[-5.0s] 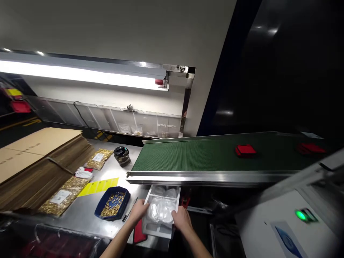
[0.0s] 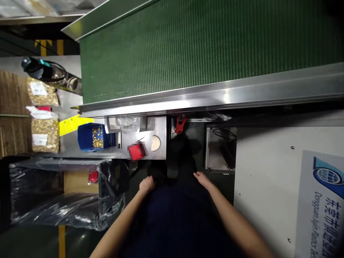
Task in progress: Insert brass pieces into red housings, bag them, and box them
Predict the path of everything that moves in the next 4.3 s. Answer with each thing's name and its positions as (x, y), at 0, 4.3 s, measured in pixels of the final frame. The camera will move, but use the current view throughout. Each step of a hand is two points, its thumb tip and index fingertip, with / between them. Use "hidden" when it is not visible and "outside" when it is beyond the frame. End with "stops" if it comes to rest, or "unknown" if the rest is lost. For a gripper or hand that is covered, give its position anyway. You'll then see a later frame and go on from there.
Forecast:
left hand: (157, 182)/(155, 180) (194, 159)/(194, 157)
right hand: (193, 173)/(195, 173) (210, 157)/(217, 155)

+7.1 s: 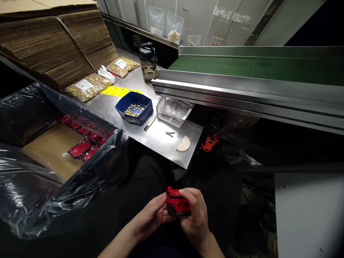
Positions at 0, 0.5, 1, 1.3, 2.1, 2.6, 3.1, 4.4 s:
red housing with black trim: (178, 203) (164, 202) (168, 207) (158, 226) (150, 235) (149, 243) (155, 250) (151, 254)
beige half-round pad: (183, 144) (183, 144) (183, 144) (183, 144) (186, 179) (164, 252) (157, 250) (154, 252)
left hand: (167, 195)/(177, 193) (156, 195)/(163, 183) (145, 195)/(160, 189) (152, 226)/(171, 214) (146, 215)/(148, 207) (147, 205)/(156, 212) (150, 210)/(158, 221) (146, 216)/(153, 219)
right hand: (186, 205)/(180, 192) (162, 244)/(173, 197) (167, 215)/(167, 191) (156, 251)/(142, 229) (181, 176)/(183, 170) outside (162, 252)/(167, 252) (162, 256)/(167, 253)

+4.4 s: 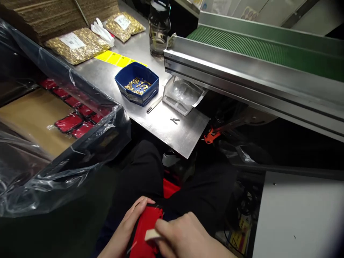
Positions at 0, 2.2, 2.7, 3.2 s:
red housing with black trim: (146, 232) hidden hidden (163, 151)
beige half-round pad: (153, 234) (177, 137) stops
orange air blow gun: (212, 136) (214, 164) (210, 135) (209, 136)
right hand: (162, 239)/(167, 236) (212, 162)/(210, 157) (216, 134)/(213, 130) (217, 139)/(213, 130)

